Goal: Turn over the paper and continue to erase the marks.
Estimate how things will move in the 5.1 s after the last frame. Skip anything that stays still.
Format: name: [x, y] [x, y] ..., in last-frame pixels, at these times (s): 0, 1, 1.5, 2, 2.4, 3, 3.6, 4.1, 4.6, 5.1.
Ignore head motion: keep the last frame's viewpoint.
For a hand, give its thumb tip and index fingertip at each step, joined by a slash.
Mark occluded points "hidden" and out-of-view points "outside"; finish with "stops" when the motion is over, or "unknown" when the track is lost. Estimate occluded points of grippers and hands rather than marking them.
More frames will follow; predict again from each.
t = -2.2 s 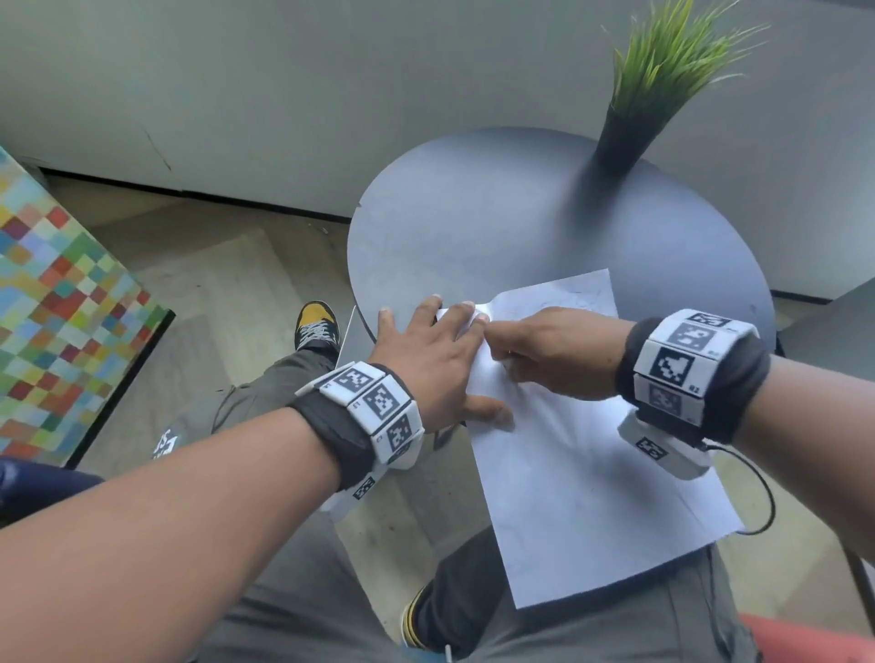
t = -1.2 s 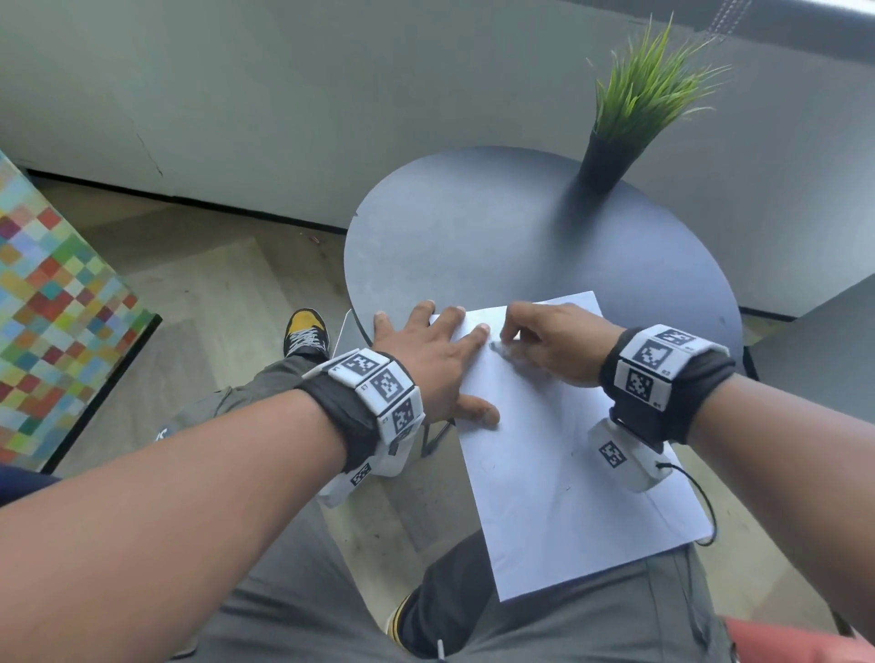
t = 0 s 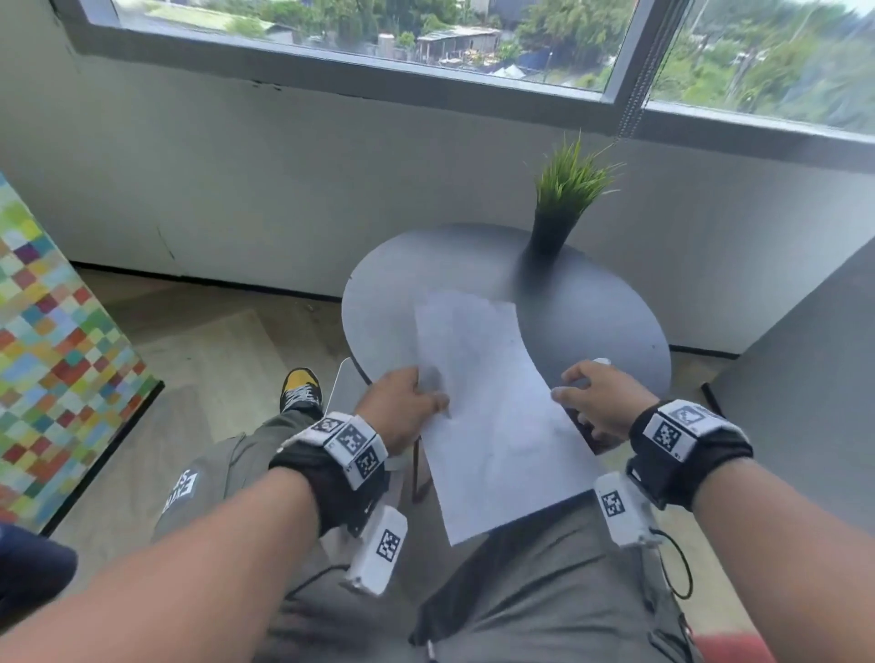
white sheet of paper: [492, 410] [491, 293] [498, 376] [477, 372] stops
small white eraser: [602, 364] [600, 361] [565, 355] [531, 349] [521, 351] [509, 384] [522, 368] [531, 414] [541, 407] [548, 375]
left hand: [447, 397]/[445, 401] [442, 317]/[436, 294] [445, 357]/[438, 301] [490, 406]/[477, 358] [509, 422]/[506, 339] [507, 423]/[514, 341] [506, 425]/[516, 342] [508, 426]/[527, 354] [513, 430]/[536, 359] [517, 435]/[541, 362]
right hand: [553, 391]/[566, 383] [597, 281]/[599, 276] [600, 360]/[607, 355] [530, 349]/[539, 349] [520, 353]/[526, 351] [509, 384]/[510, 381] [521, 372]/[521, 370] [536, 411]/[535, 412] [540, 407]/[547, 404] [544, 373]/[552, 372]

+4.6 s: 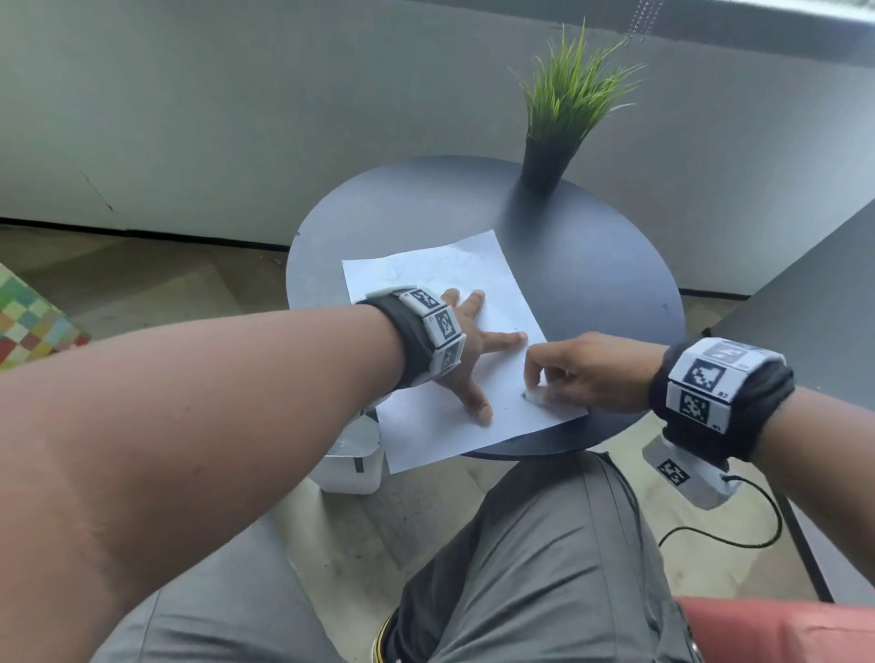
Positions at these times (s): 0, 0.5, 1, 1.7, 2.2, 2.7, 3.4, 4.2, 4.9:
white sheet of paper: [454, 347] [454, 347] [454, 347] [454, 347] [461, 360] [468, 376] [469, 377] [469, 377] [453, 377]
small white eraser: [530, 396] [539, 354] [527, 396] [534, 389] [484, 359] [561, 289] [480, 323] [477, 354] [466, 339]
left hand: [497, 421]/[525, 329] [502, 427]/[531, 333] [519, 422]/[525, 340] [523, 425]/[540, 339] [424, 361]/[416, 295] [430, 363]/[424, 299] [472, 392]/[472, 292] [473, 393]/[473, 292] [418, 387]/[413, 307]
right hand: [529, 392]/[538, 387] [534, 348]/[544, 345] [525, 393]/[532, 387] [532, 386]/[536, 380] [478, 358]/[491, 365] [556, 286]/[568, 289] [480, 322]/[487, 316] [479, 350]/[491, 343] [470, 345]/[472, 342]

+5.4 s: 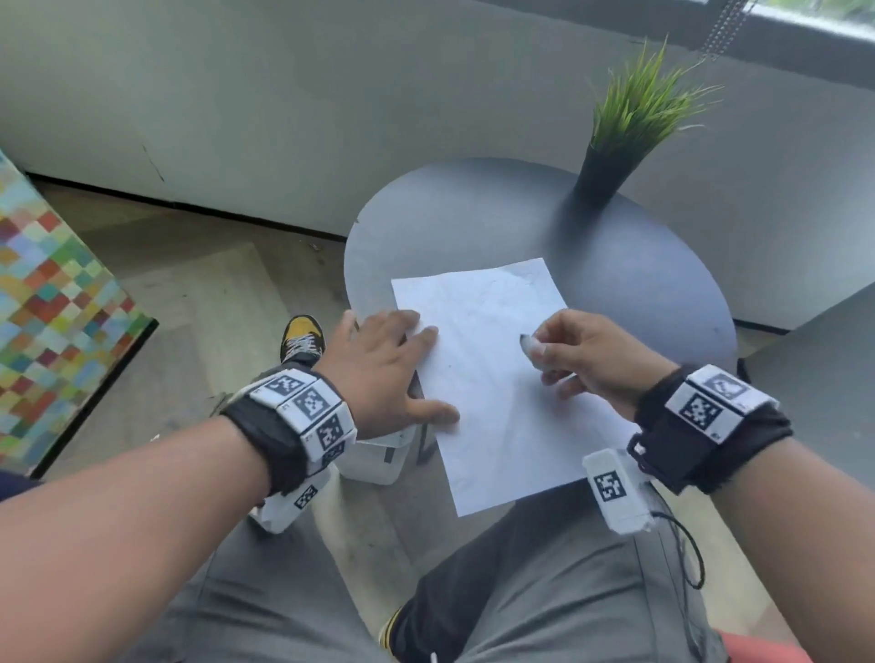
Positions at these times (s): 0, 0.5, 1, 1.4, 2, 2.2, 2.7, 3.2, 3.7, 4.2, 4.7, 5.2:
white sheet of paper: [503, 380] [527, 370] [527, 370] [527, 370] [545, 367] [546, 364] [565, 366] stops
small white eraser: [529, 346] [469, 344] [459, 367] [481, 340] [537, 343] [546, 349] [486, 328] [470, 349] [489, 321] [468, 377] [466, 372] [498, 337]
left hand: [460, 406]/[436, 323] [487, 405]/[459, 308] [487, 408]/[459, 306] [489, 411]/[459, 306] [499, 383]/[494, 364] [448, 369]/[459, 308] [465, 399]/[471, 313] [462, 402]/[475, 310] [461, 403]/[475, 306] [457, 403]/[482, 310] [455, 408]/[480, 311] [458, 407]/[491, 318]
right hand: [523, 342]/[537, 349] [466, 342]/[473, 336] [465, 359]/[467, 358] [482, 337]/[491, 338] [531, 340]/[543, 336] [539, 347]/[551, 342] [478, 324]/[488, 318] [470, 345]/[479, 339] [489, 321]/[498, 317] [470, 371]/[479, 364] [465, 366]/[472, 360] [498, 334]/[507, 331]

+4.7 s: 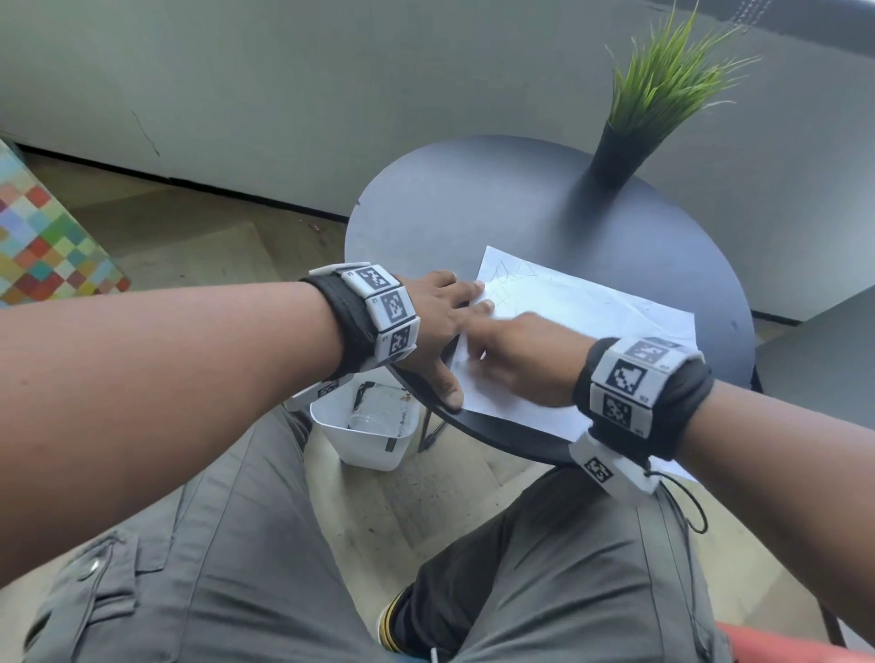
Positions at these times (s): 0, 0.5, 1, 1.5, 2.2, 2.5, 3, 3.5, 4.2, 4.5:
white sheet of paper: [577, 358] [577, 358] [577, 358] [577, 358] [577, 358] [577, 358] [577, 358] [577, 358] [586, 376] [581, 392]
small white eraser: [473, 365] [507, 328] [481, 380] [481, 371] [496, 383] [516, 362] [524, 374] [510, 408] [537, 353] [516, 331]
left hand: [461, 402]/[489, 300] [464, 401]/[500, 308] [464, 401]/[504, 307] [462, 403]/[501, 307] [468, 403]/[512, 313] [491, 400]/[506, 320] [487, 408]/[519, 319] [498, 409]/[521, 321] [503, 394]/[507, 305] [493, 403]/[505, 293]
right hand: [473, 358]/[480, 352] [507, 325]/[517, 322] [484, 373]/[495, 367] [474, 371]/[485, 361] [500, 382]/[507, 379] [517, 363]/[525, 356] [521, 373]/[535, 370] [515, 410]/[528, 406] [535, 349]/[549, 348] [513, 327]/[527, 323]

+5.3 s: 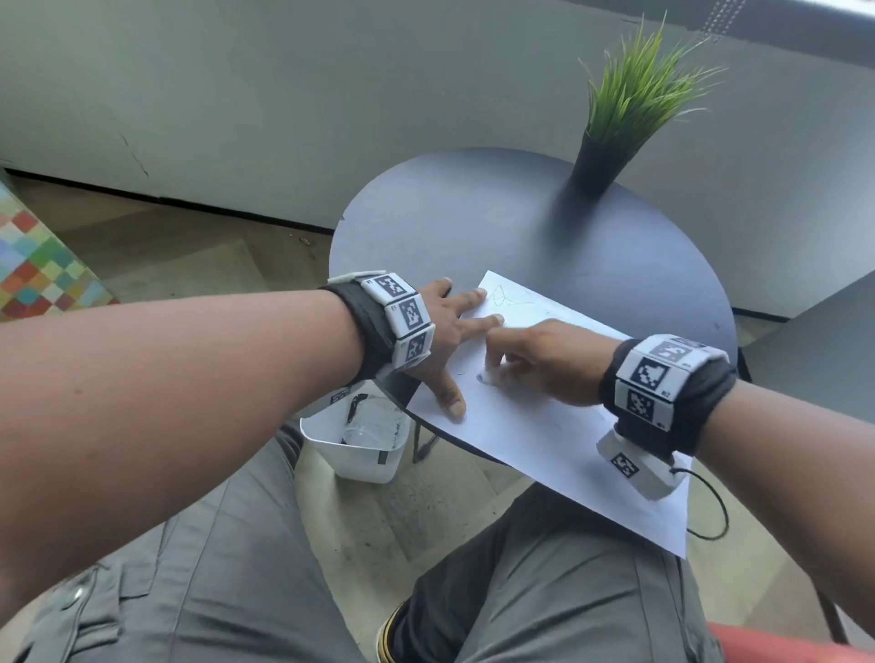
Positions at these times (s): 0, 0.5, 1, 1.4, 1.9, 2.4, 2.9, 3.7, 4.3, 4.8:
white sheet of paper: [562, 399] [562, 399] [562, 399] [562, 399] [562, 399] [572, 407] [573, 424] stops
small white eraser: [487, 377] [486, 374] [518, 341] [503, 389] [529, 351] [522, 351] [505, 333] [477, 375] [475, 367] [498, 356]
left hand: [464, 415]/[501, 312] [463, 419]/[503, 315] [464, 420]/[514, 319] [464, 421]/[518, 323] [466, 421]/[518, 322] [488, 402]/[509, 324] [478, 427]/[493, 312] [475, 431]/[491, 312] [474, 428]/[494, 312] [471, 431]/[500, 319]
right hand: [493, 370]/[496, 368] [490, 370]/[497, 367] [521, 342]/[522, 339] [516, 388]/[513, 387] [528, 347]/[542, 345] [519, 348]/[531, 348] [503, 327]/[513, 326] [479, 372]/[492, 368] [479, 362]/[488, 359] [497, 355]/[503, 350]

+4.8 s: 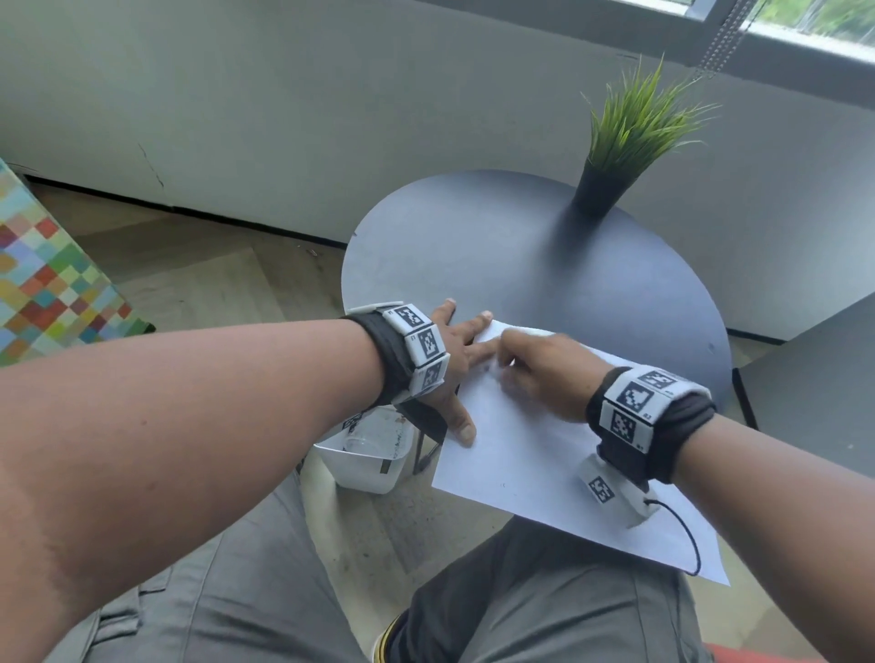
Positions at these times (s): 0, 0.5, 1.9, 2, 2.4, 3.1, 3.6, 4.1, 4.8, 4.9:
white sheet of paper: [576, 440] [576, 440] [574, 409] [577, 399] [569, 368] stops
small white eraser: [500, 369] [521, 359] [549, 370] [544, 369] [534, 359] [493, 359] [485, 377] [476, 408] [496, 378] [502, 365]
left hand: [474, 440]/[503, 334] [477, 440]/[506, 335] [515, 440]/[490, 382] [514, 425]/[502, 394] [481, 416]/[502, 339] [477, 428]/[501, 334] [474, 431]/[504, 331] [476, 432]/[500, 331] [474, 429]/[508, 329] [471, 432]/[511, 336]
right hand: [500, 368]/[506, 364] [525, 354]/[533, 354] [545, 365]/[560, 366] [542, 365]/[554, 364] [540, 358]/[538, 353] [495, 355]/[506, 355] [479, 372]/[482, 368] [481, 403]/[490, 399] [493, 373]/[502, 370] [500, 365]/[512, 364]

